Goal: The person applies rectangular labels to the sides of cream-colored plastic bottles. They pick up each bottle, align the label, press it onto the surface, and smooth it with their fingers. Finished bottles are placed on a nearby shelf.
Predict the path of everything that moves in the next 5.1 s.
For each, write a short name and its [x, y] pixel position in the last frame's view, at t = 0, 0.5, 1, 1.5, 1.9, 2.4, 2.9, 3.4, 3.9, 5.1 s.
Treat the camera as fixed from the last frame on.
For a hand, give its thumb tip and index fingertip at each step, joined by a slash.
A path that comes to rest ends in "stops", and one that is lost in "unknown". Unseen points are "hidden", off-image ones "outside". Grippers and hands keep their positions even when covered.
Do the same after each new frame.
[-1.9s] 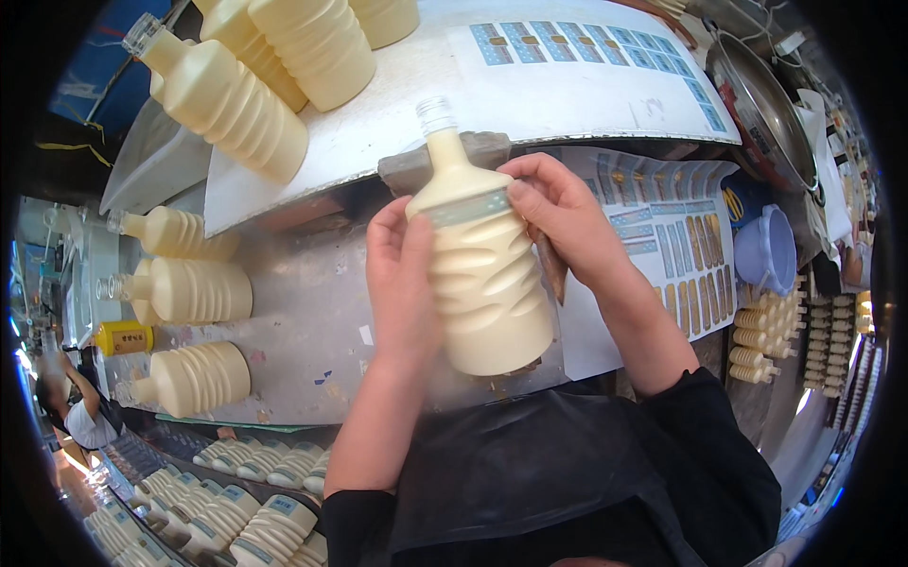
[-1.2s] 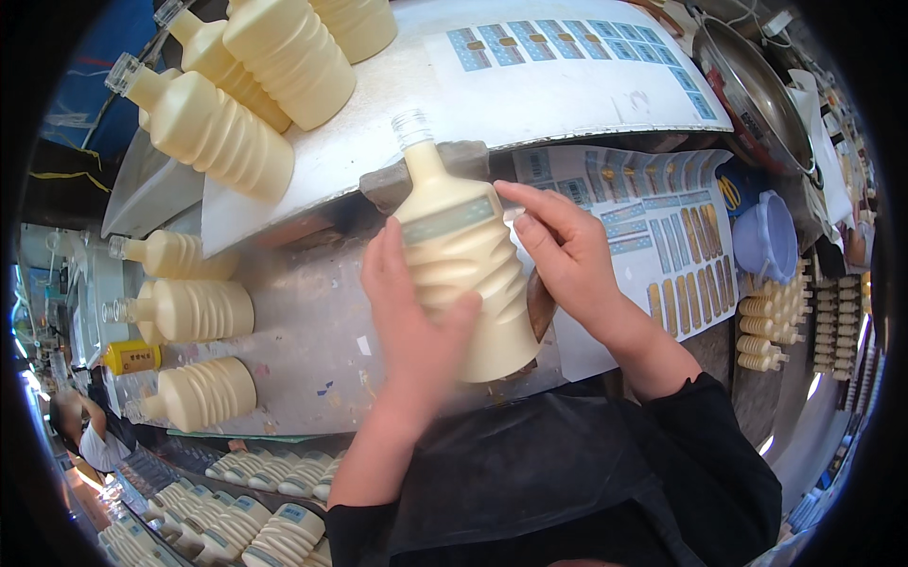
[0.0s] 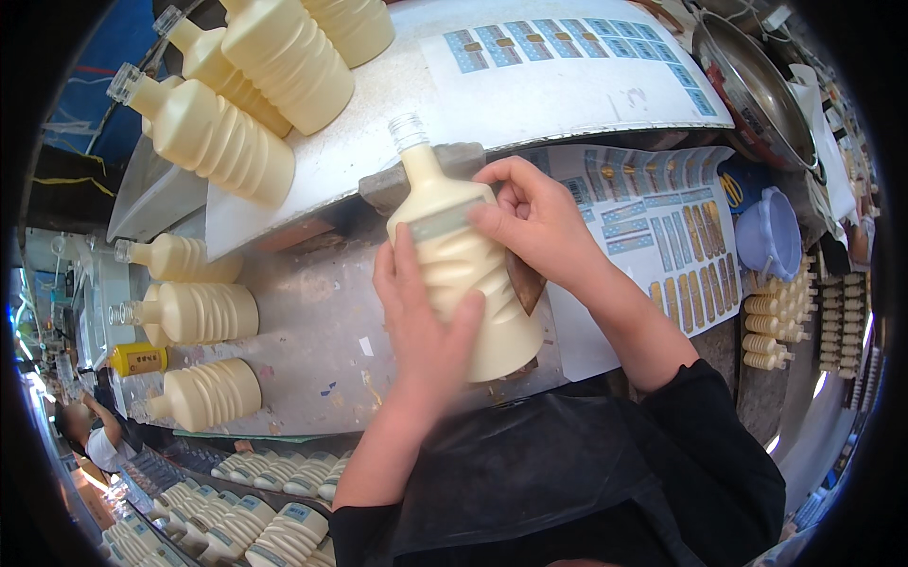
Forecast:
brown flat scraper: [526, 281] [544, 273] [547, 298] [556, 289] [555, 286] [553, 290] [533, 276] [525, 272] [528, 274] [552, 239]
left hand: [479, 296]/[397, 226] [481, 296]/[399, 228] [484, 299]/[402, 226] [498, 291]/[414, 228] [507, 291]/[408, 235] [478, 294]/[412, 228] [433, 226]/[408, 200] [427, 218]/[409, 200] [430, 217]/[411, 197] [456, 264]/[387, 213]
right hand: [482, 210]/[478, 186] [506, 199]/[488, 180] [516, 219]/[494, 187] [521, 218]/[503, 190] [519, 217]/[502, 189] [524, 216]/[500, 194] [475, 197]/[470, 192] [472, 191]/[470, 184] [471, 196]/[469, 190] [544, 175]/[518, 176]

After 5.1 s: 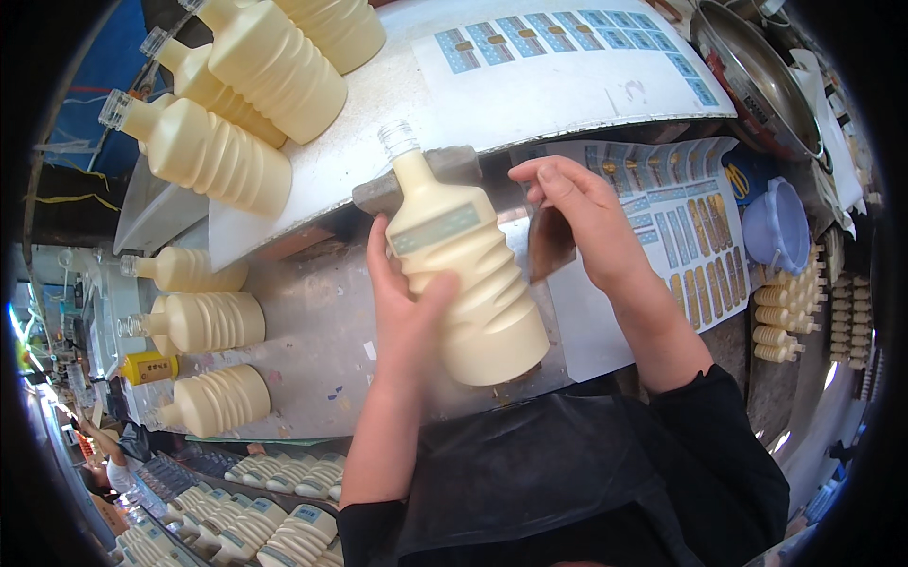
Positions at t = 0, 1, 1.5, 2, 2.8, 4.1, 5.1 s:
brown flat scraper: [549, 241] [532, 270] [538, 263] [537, 273] [516, 200] [527, 309] [528, 308]
left hand: [452, 270]/[384, 220] [369, 241]/[374, 214] [368, 232]/[396, 214] [385, 236]/[398, 215] [475, 276]/[435, 227] [416, 223]/[409, 215] [398, 231]/[399, 213]
right hand: [539, 176]/[513, 177] [479, 200]/[475, 189] [478, 194]/[473, 183] [477, 212]/[477, 194] [523, 202]/[525, 169] [468, 245]/[485, 191] [471, 244]/[488, 188]

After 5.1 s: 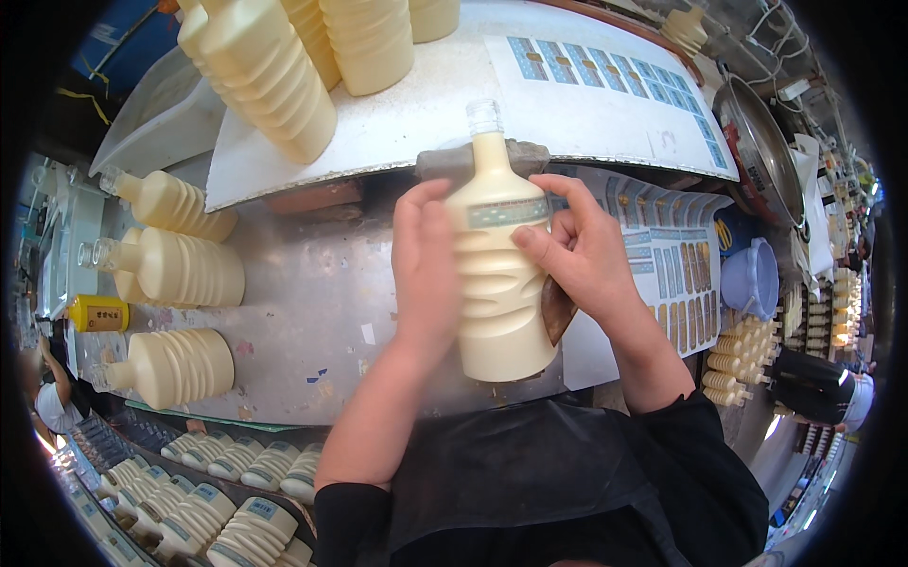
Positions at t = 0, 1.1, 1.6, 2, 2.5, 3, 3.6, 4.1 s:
brown flat scraper: [558, 308] [478, 237] [493, 236] [459, 265] [573, 299] [579, 305] [584, 318] [596, 309]
left hand: [454, 206]/[446, 190] [438, 230]/[447, 211] [456, 228]/[463, 201] [436, 237]/[437, 209] [444, 234]/[435, 198] [474, 252]/[435, 204] [489, 254]/[435, 196] [673, 462]/[694, 453]
right hand: [519, 236]/[536, 189] [508, 290]/[484, 262] [513, 274]/[489, 255] [501, 311]/[473, 280] [551, 220]/[539, 197] [529, 244]/[525, 215] [539, 260]/[526, 224] [586, 239]/[562, 203]

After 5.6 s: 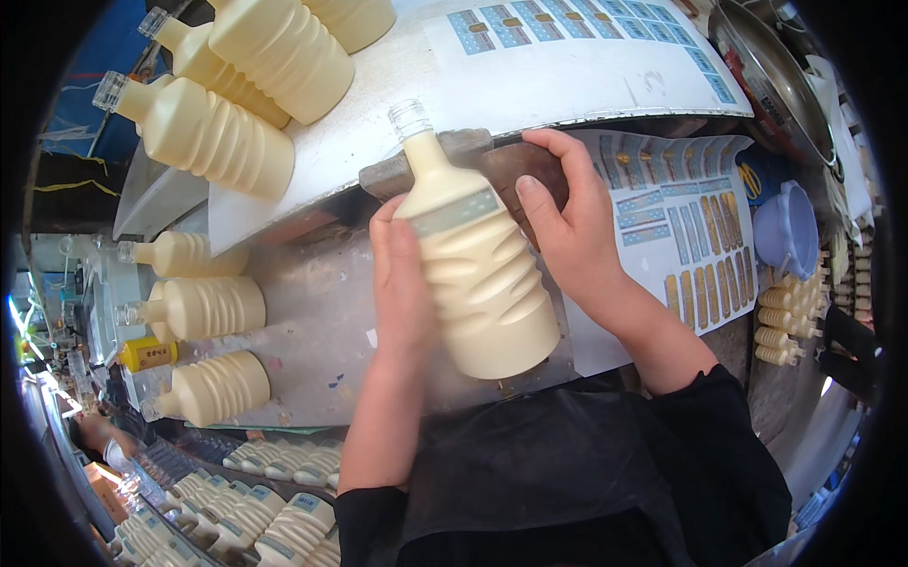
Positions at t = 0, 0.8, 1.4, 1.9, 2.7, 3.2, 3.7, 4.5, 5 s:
cream ribbed bottle: [475, 266] [475, 268] [466, 273] [472, 274] [477, 268] [476, 264] [481, 272] [472, 267] [462, 239]
brown flat scraper: [522, 176] [499, 138] [402, 146] [385, 155] [490, 141] [504, 133] [504, 135] [504, 138] [690, 117]
left hand: [388, 216]/[414, 193] [455, 253]/[426, 212] [495, 265]/[426, 224] [506, 268]/[426, 217] [384, 216]/[424, 195] [397, 224]/[429, 198] [408, 224]/[425, 197] [487, 293]/[392, 226] [492, 286]/[402, 229]
right hand: [525, 183]/[530, 138] [509, 140]/[505, 98] [423, 156]/[411, 106] [415, 168]/[396, 118] [505, 138]/[501, 92] [518, 133]/[517, 90] [382, 185]/[370, 149] [518, 145]/[522, 104] [446, 299]/[415, 289]

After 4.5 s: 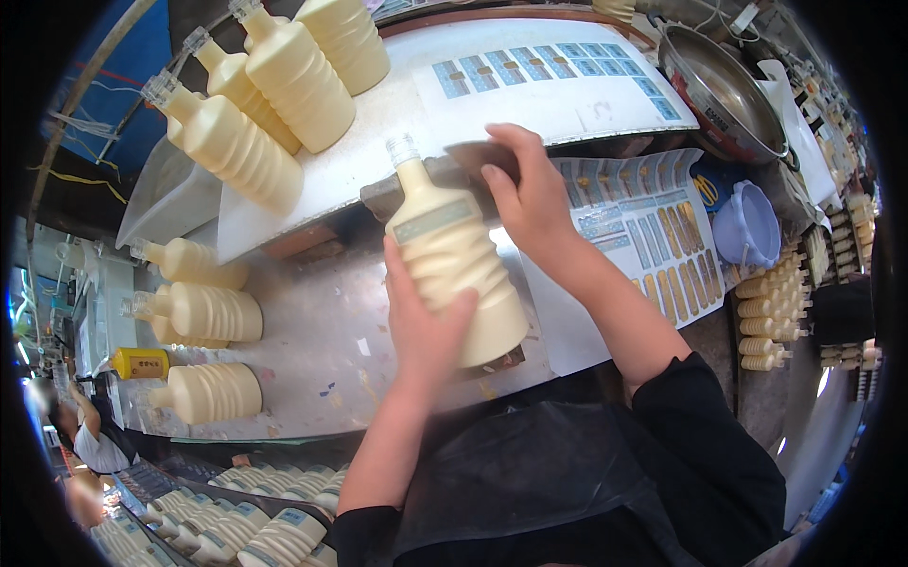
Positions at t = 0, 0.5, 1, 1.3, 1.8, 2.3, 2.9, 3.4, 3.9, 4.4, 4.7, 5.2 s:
cream ribbed bottle: [455, 272] [446, 248] [447, 271] [443, 275] [449, 272] [444, 275] [450, 268] stops
brown flat scraper: [480, 162] [637, 135] [724, 133] hidden hidden hidden [590, 327] [568, 353] [548, 375] [534, 384] [534, 366] [538, 366]
blue rectangular label: [665, 109] [665, 109] [665, 109] [665, 109] [665, 109] [660, 108] [590, 204] [477, 334] stops
left hand: [468, 294]/[387, 238] [473, 286]/[396, 242] [460, 327]/[391, 272] [455, 331]/[384, 276] [461, 333]/[389, 277] [453, 332]/[389, 275] [449, 335]/[399, 290] [461, 316]/[404, 282] [439, 336]/[401, 293] [454, 321]/[406, 286] stops
right hand: [491, 167]/[493, 135] [433, 288]/[409, 274] [739, 88]/[740, 81] [721, 104]/[723, 108] [725, 68]/[723, 74] [669, 135]/[661, 125] [557, 272]/[545, 271] [515, 351]/[495, 339] [508, 322]/[511, 285] [503, 338]/[506, 299] [489, 313]/[507, 262] [490, 319]/[505, 264]

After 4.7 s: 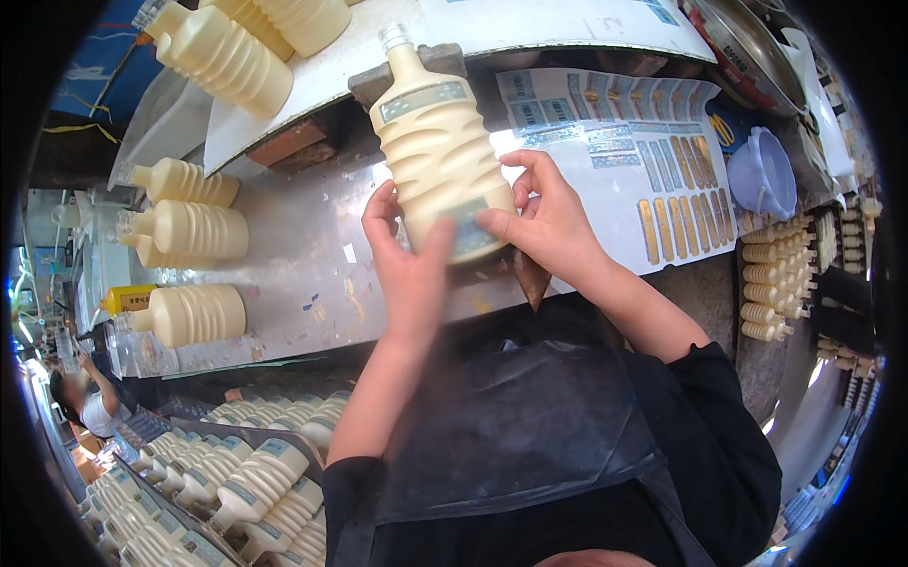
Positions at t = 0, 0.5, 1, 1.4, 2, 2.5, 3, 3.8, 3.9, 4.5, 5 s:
brown flat scraper: [532, 278] [536, 278] [534, 280] [536, 281] [537, 279] [535, 279] [550, 250] [522, 229] [536, 257] [524, 265] [541, 279]
left hand: [446, 220]/[391, 185] [447, 224]/[390, 186] [449, 228]/[388, 186] [453, 232]/[388, 187] [455, 236]/[388, 188] [462, 235]/[388, 187] [468, 239]/[389, 188] [439, 231]/[386, 194] [451, 224]/[389, 190] [444, 216]/[393, 188] [447, 234]/[396, 195]
right hand: [483, 215]/[504, 164] [483, 219]/[503, 167] [482, 223]/[503, 166] [483, 225]/[503, 166] [486, 222]/[501, 167] [485, 221]/[502, 167] [512, 180]/[513, 156] [540, 206]/[530, 198] [521, 198]/[516, 184] [473, 205]/[496, 165] [487, 226]/[498, 177]

